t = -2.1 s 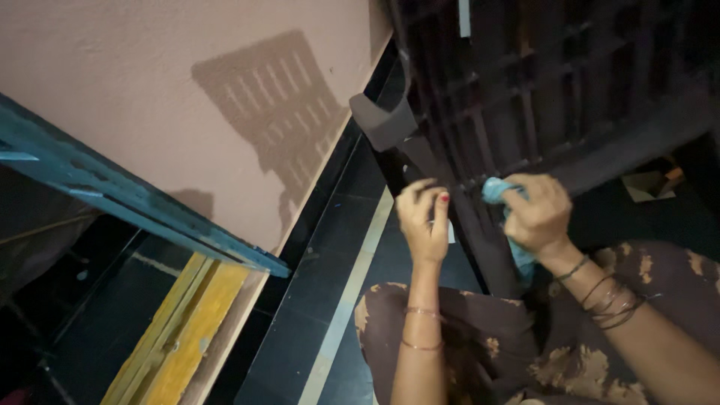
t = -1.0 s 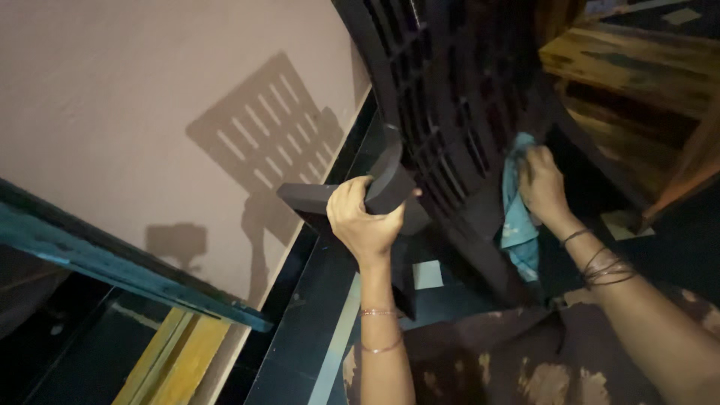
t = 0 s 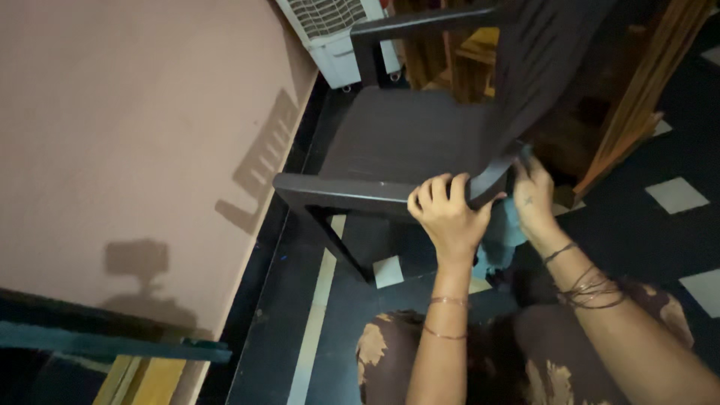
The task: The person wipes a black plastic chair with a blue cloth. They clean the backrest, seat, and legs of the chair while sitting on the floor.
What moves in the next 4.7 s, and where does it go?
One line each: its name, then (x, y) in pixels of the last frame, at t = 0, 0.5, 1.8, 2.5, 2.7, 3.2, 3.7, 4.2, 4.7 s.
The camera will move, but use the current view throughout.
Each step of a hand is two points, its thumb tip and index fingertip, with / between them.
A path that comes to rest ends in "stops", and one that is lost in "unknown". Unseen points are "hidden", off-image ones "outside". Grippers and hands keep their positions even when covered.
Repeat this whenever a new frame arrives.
black plastic chair: (433, 141) (425, 135) (425, 135) (425, 135) (425, 135) (425, 143) (402, 153) (405, 153) (417, 156)
blue cloth: (503, 228) (507, 208) (516, 215) (411, 200) (457, 228) (466, 214) (532, 176) (461, 229) (536, 235)
left hand: (501, 194)/(465, 175) (409, 365)/(379, 339) (256, 273)/(248, 264) (370, 204)/(337, 171) (350, 203)/(342, 170) (341, 204)/(341, 179) (383, 221)/(378, 196) (385, 219)/(380, 191) (460, 228)/(476, 214)
right hand: (521, 161)/(521, 151) (430, 186)/(438, 175) (438, 196)/(445, 186) (344, 173)/(359, 174) (409, 188)/(424, 188) (453, 194)/(463, 189) (487, 156)/(492, 159) (464, 181)/(474, 169) (513, 189)/(534, 177)

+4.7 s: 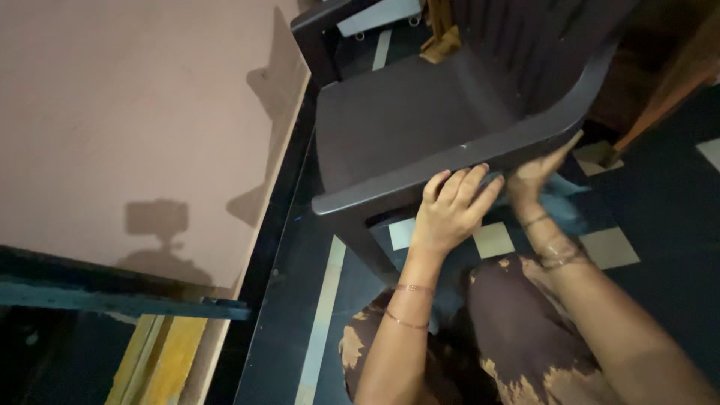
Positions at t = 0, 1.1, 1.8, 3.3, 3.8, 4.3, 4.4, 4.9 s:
black plastic chair: (433, 113) (439, 126) (442, 144) (438, 144) (441, 145) (437, 142) (436, 142) (433, 147)
blue cloth: (557, 197) (508, 193) (544, 236) (533, 234) (517, 233) (558, 243) (555, 244) (533, 235)
left hand: (482, 193)/(501, 178) (473, 239)/(465, 183) (487, 253)/(472, 219) (487, 253)/(472, 215) (485, 254)/(472, 222) (485, 250)/(469, 226) (484, 249)/(468, 223) (484, 252)/(468, 214)
right hand: (535, 147)/(559, 134) (493, 202)/(492, 200) (527, 228)/(536, 219) (528, 235)/(539, 233) (514, 231)/(519, 216) (557, 240)/(578, 234) (566, 236)/(579, 227) (551, 194)/(554, 191)

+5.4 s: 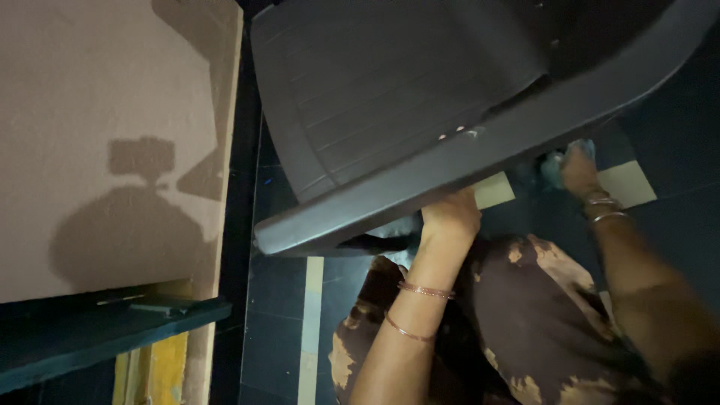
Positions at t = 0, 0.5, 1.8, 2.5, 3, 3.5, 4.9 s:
black plastic chair: (416, 73) (418, 58) (407, 38) (377, 32) (359, 55) (358, 32) (381, 26)
blue cloth: (559, 164) (533, 148) (414, 185) (552, 77) (340, 195) (366, 184) (318, 213)
left hand: (485, 213)/(463, 168) (460, 216)/(453, 147) (281, 211)/(259, 152) (285, 178)/(274, 146) (307, 185)/(228, 156) (385, 162)/(331, 136) (288, 184)/(258, 169)
right hand: (562, 157)/(568, 154) (541, 134)/(554, 120) (288, 192)/(283, 168) (455, 43)/(461, 41) (277, 146)/(267, 116) outside/(502, 13) (477, 91)/(531, 11)

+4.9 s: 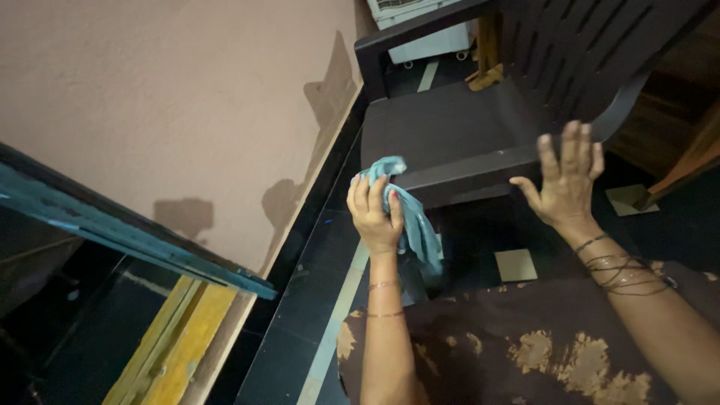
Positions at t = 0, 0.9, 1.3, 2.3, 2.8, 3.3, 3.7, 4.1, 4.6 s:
black plastic chair: (467, 121) (429, 155) (437, 142) (479, 149) stops
blue cloth: (405, 211) (479, 238) (538, 129) (572, 144) (569, 164) (580, 134) (564, 208) (651, 202) (587, 259)
left hand: (395, 190)/(383, 177) (466, 212)/(431, 208) (556, 159)/(522, 132) (537, 261)/(503, 210) (530, 258)/(501, 208) (542, 244)/(503, 194) (559, 243)/(516, 189) (573, 256)/(539, 195) (575, 273)/(548, 208)
right hand: (514, 179)/(546, 139) (543, 132)/(571, 99) (554, 143)/(569, 109) (547, 170)/(615, 149) (556, 189)/(579, 186) (577, 154)/(612, 145) (573, 224)/(604, 204) (656, 207)/(715, 179) (590, 251)/(612, 231)

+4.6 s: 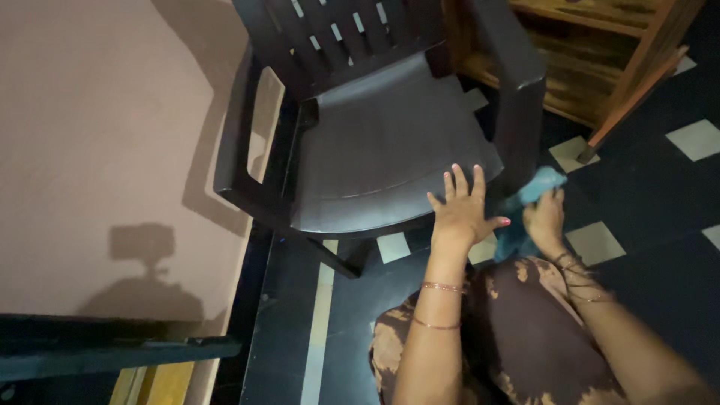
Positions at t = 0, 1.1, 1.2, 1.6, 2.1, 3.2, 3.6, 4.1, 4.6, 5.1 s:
black plastic chair: (385, 126) (392, 130) (391, 130) (393, 130) (393, 132) (393, 134) (397, 137) (398, 141) (403, 146) (403, 149)
blue cloth: (526, 205) (557, 160) (547, 181) (556, 158) (546, 175) (542, 153) (543, 222) (567, 195) (551, 212) (536, 248)
left hand: (510, 223)/(473, 166) (492, 233)/(471, 186) (492, 234)/(470, 187) (495, 234)/(471, 187) (498, 231)/(471, 187) (494, 230)/(475, 188) (491, 234)/(473, 191) (489, 232)/(471, 193) stops
right hand: (527, 197)/(543, 172) (535, 162)/(539, 161) (537, 176)/(537, 178) (554, 156)/(555, 155) (552, 170)/(552, 179) (525, 146)/(574, 118) (526, 230)/(530, 221) (535, 218)/(562, 207) (533, 219)/(552, 209) (526, 261)/(535, 254)

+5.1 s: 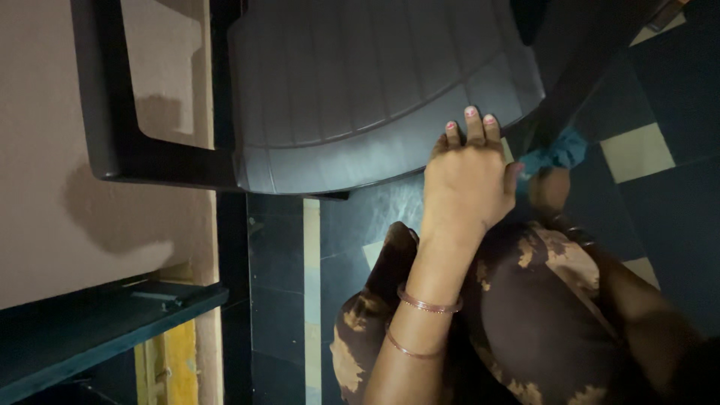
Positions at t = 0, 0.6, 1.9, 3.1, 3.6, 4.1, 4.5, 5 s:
black plastic chair: (371, 56) (344, 17) (335, 19) (322, 1) (321, 17) (343, 73) (335, 96) (335, 96)
blue cloth: (554, 153) (625, 66) outside (413, 7) (420, 35) (475, 100) (337, 177) (544, 69)
left hand: (515, 168)/(486, 116) (489, 165)/(478, 103) (379, 196)/(326, 140) (338, 162)/(297, 117) (348, 200)/(301, 147) (403, 253)/(335, 213) (358, 264)/(350, 241) (362, 181)/(328, 146)
right hand: (539, 170)/(551, 160) (590, 101)/(627, 58) outside (435, 27)/outside (453, 50)/(424, 24) (463, 96)/(492, 88) (313, 224)/(288, 184) (494, 83)/(479, 39)

